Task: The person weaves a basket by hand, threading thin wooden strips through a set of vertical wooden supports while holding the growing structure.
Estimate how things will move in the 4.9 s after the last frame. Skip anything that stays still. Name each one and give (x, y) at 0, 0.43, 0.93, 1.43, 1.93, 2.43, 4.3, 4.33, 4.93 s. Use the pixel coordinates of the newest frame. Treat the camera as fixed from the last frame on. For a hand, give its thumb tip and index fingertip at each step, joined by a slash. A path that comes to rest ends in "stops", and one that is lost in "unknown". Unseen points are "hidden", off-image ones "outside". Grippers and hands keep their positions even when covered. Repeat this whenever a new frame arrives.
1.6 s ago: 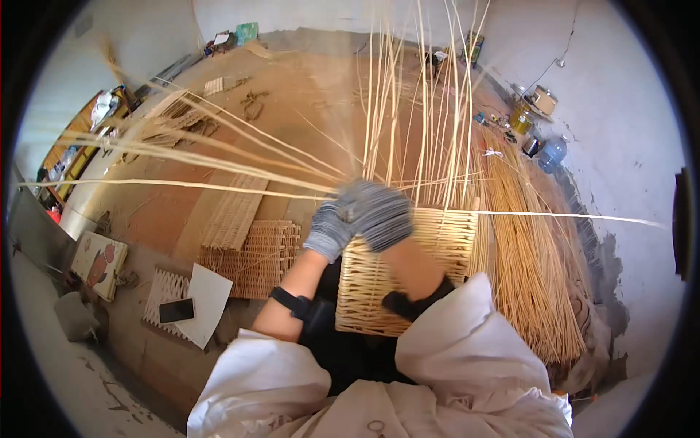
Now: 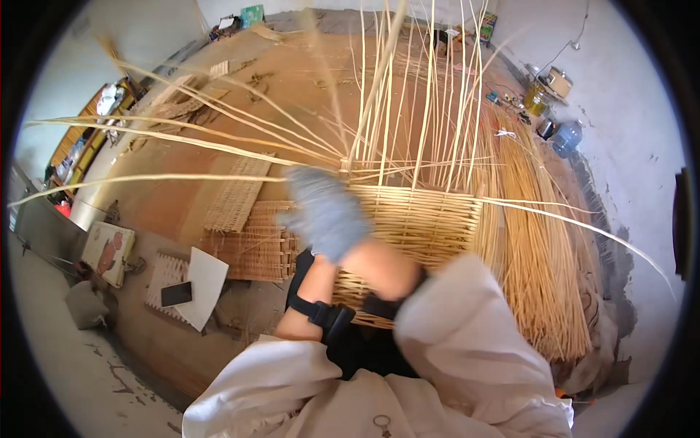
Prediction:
partly woven wicker basket: (407, 246) (385, 256) (378, 260) (391, 258) (397, 255) (408, 256) (414, 248) (417, 249) (398, 258)
left hand: (340, 194)/(338, 182) (353, 186)/(343, 184) (347, 175)/(327, 176) (443, 222)/(425, 188) (362, 200)/(339, 186) (374, 207)/(370, 189) (445, 167)/(443, 165) (455, 161)/(454, 158) (348, 194)/(337, 189)
right hand: (304, 207)/(306, 178) (417, 153)/(414, 161) (437, 165)/(427, 153) (503, 190)/(504, 169) (376, 179)/(374, 176) (432, 206)/(418, 198) (453, 225)/(460, 196) (448, 223)/(457, 194) (373, 230)/(371, 219)

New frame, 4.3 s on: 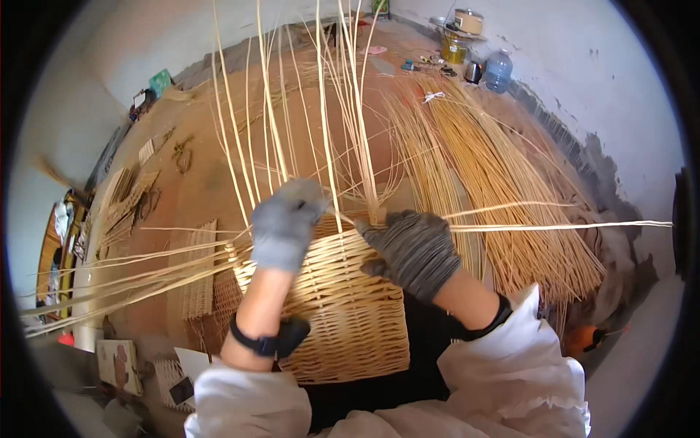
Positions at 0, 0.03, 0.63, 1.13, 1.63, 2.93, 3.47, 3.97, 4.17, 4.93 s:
left hand: (337, 197)/(338, 192) (347, 183)/(347, 178) (259, 264)/(247, 262) (234, 255)/(237, 239) (283, 249)/(271, 239) (293, 255)/(276, 241) (287, 267)/(260, 249) (336, 243)/(310, 222) (337, 244)/(303, 217) (418, 240)/(389, 208)
right hand: (372, 258)/(371, 218) (366, 257)/(367, 217) (285, 301)/(282, 288) (208, 274)/(222, 262) (320, 227)/(319, 225) (269, 233)/(279, 213) (315, 195)/(316, 198) (397, 169)/(396, 154) (349, 136)/(351, 128) (437, 167)/(458, 141)

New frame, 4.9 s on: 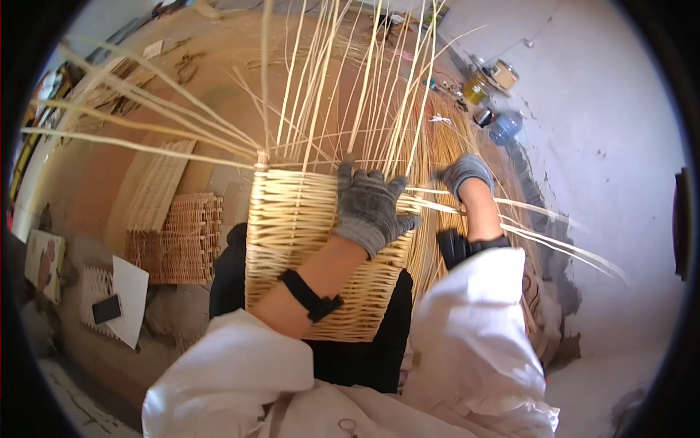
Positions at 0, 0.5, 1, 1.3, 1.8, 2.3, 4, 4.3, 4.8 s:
partly woven wicker basket: (326, 254) (335, 237) (316, 254) (314, 256) (319, 258) (318, 255) (328, 256) (318, 256) (317, 258)
left hand: (416, 224)/(398, 189) (273, 197)/(258, 188) (292, 188)/(281, 164) (297, 192)/(274, 167) (313, 191)/(290, 171) (389, 209)/(370, 175) (350, 191)/(350, 168) (349, 197)/(322, 160) (402, 203)/(381, 184)
right hand: (444, 175)/(467, 163) (180, 188)/(190, 161) (340, 115)/(326, 125) (326, 110)/(324, 103) (404, 157)/(401, 149) (427, 154)/(433, 134) (379, 139)/(383, 126) (417, 170)/(416, 157) (471, 195)/(466, 185)

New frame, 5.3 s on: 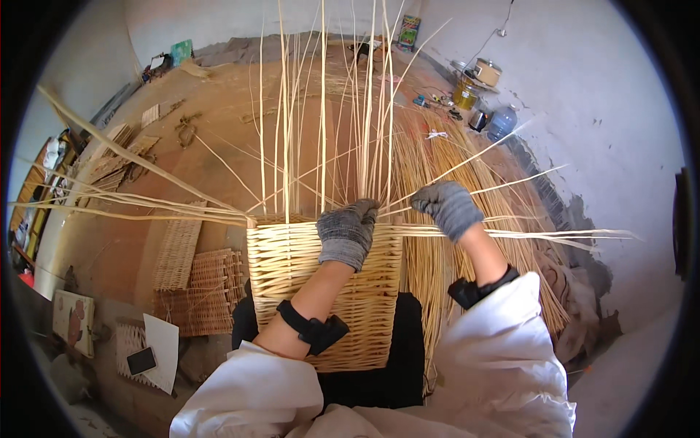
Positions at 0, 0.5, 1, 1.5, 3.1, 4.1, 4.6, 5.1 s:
partly woven wicker basket: (325, 293) (327, 294) (328, 285) (325, 287) (325, 290) (332, 291) (317, 288) (338, 287)
left hand: (370, 212)/(370, 208) (391, 249)/(377, 220) (351, 216)/(360, 215) (395, 192)/(399, 175) (304, 243)/(279, 217) (291, 256)/(278, 240) (299, 233)/(285, 213) (348, 236)/(332, 205)
right hand: (414, 217)/(412, 214) (439, 210)/(434, 214) (393, 232)/(394, 202) (375, 245)/(390, 232) (366, 168)/(372, 153) (243, 241)/(241, 235) (263, 163)/(262, 169) (360, 175)/(360, 172)

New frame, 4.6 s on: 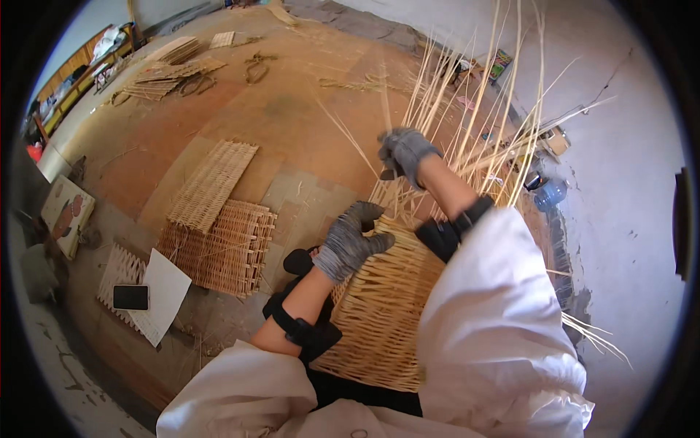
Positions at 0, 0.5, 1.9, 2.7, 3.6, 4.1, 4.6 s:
partly woven wicker basket: (385, 301) (407, 308) (402, 297) (404, 306) (399, 308) (384, 300) (381, 293)
left hand: (390, 239)/(379, 210) (437, 263)/(434, 226) (383, 239)/(370, 209) (409, 249)/(407, 214) (401, 241)/(375, 202) (413, 242)/(394, 213) (415, 240)/(400, 213)
right hand: (377, 148)/(371, 153) (475, 212)/(471, 207) (381, 202)/(386, 193) (437, 203)/(440, 192) (470, 246)/(471, 236) (409, 210)/(423, 210) (420, 215)/(422, 205)

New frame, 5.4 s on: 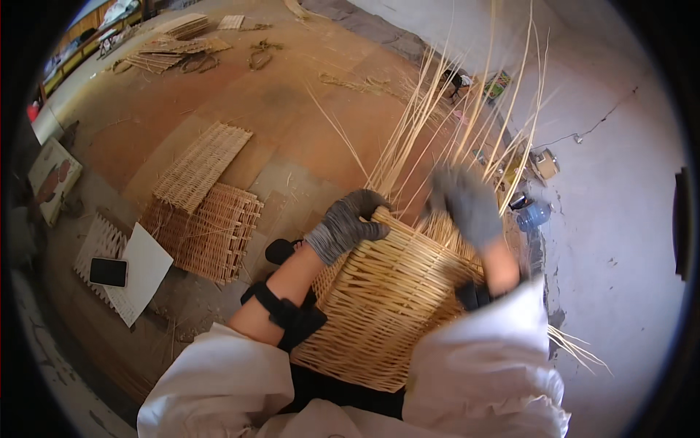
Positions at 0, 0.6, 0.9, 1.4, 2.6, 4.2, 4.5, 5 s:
partly woven wicker basket: (383, 298) (387, 306) (398, 304) (408, 306) (382, 306) (378, 300) (385, 279) (348, 313)
left hand: (392, 229)/(389, 204) (427, 261)/(415, 229) (466, 283)/(478, 248) (423, 274)/(424, 239) (394, 223)/(397, 217) (188, 145)/(221, 156) (207, 111)/(231, 125) (300, 184)/(298, 201)
right hand: (432, 193)/(424, 186) (490, 245)/(488, 233) (499, 253)/(497, 245) (511, 295)/(516, 302) (451, 246)/(438, 246) (494, 290)/(508, 282) (503, 270)/(504, 267) (432, 326)/(441, 332)

